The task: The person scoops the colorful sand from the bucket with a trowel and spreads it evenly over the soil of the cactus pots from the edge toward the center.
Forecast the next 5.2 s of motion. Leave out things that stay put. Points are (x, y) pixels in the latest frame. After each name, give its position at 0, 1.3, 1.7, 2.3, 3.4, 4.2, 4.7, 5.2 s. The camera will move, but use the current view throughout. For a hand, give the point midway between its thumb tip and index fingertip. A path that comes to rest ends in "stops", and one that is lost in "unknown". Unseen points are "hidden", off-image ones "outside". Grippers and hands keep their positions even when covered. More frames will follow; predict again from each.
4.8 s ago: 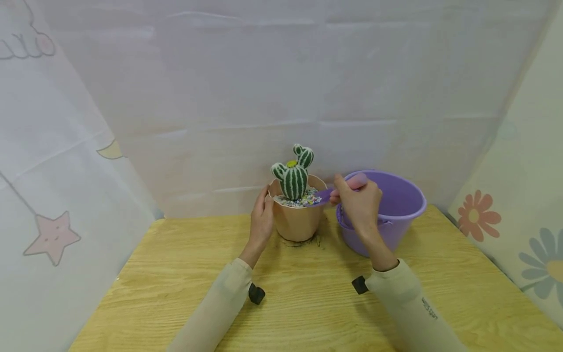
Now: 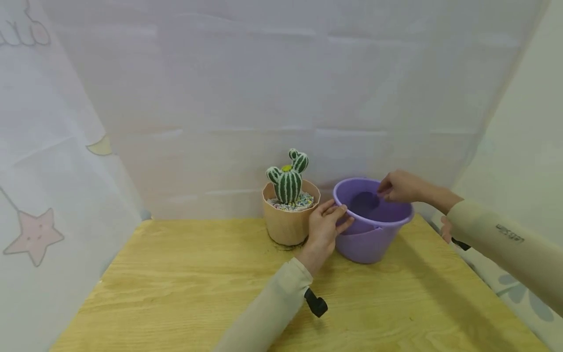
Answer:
right hand: (373, 197) (367, 197) (366, 197) (364, 200) (382, 187) (360, 198) (376, 192) (390, 187)

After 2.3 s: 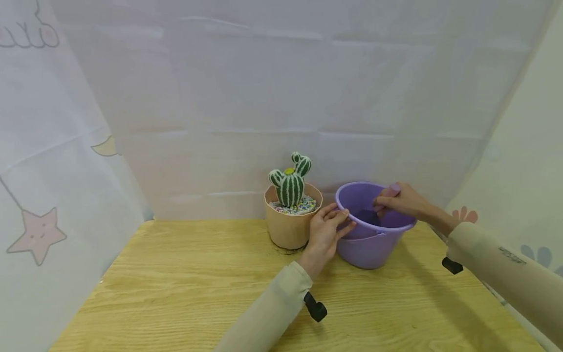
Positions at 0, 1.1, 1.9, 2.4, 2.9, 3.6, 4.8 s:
purple trowel with pink handle: (382, 202) (387, 197) (374, 203) (385, 202) (392, 197) (411, 202) (420, 209)
left hand: (337, 207) (336, 207) (337, 207) (337, 207) (337, 207) (338, 209) (264, 193)
right hand: (367, 204) (384, 191) (363, 202) (378, 197) (392, 191) (414, 195) (423, 200)

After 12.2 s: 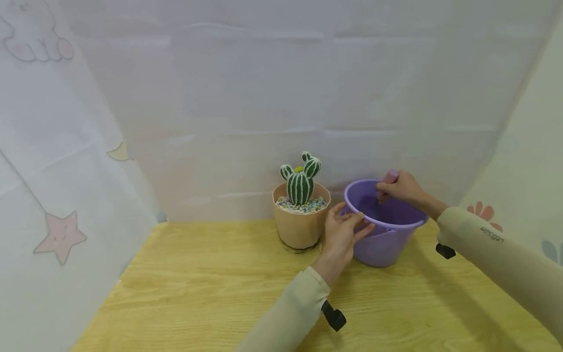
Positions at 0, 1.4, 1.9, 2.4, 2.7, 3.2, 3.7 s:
purple trowel with pink handle: (383, 194) (388, 199) (397, 198) (406, 195) (407, 193) (402, 189) (388, 182)
left hand: (348, 208) (347, 208) (346, 208) (346, 208) (345, 208) (339, 210) (322, 208)
right hand: (371, 189) (377, 195) (393, 190) (404, 188) (406, 186) (401, 180) (389, 174)

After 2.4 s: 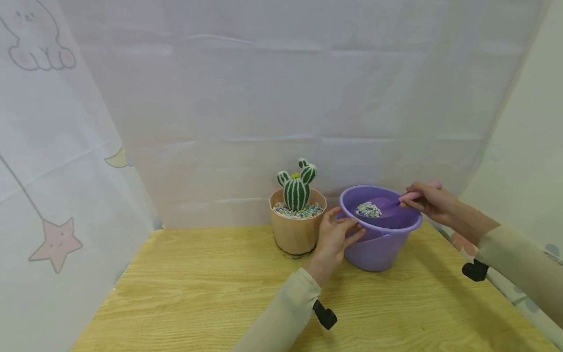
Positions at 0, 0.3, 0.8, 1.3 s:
purple trowel with pink handle: (399, 199) (401, 197) (395, 193) (382, 187)
left hand: (342, 213) (341, 213) (336, 215) (320, 213)
right hand: (397, 193) (399, 190) (395, 185) (383, 179)

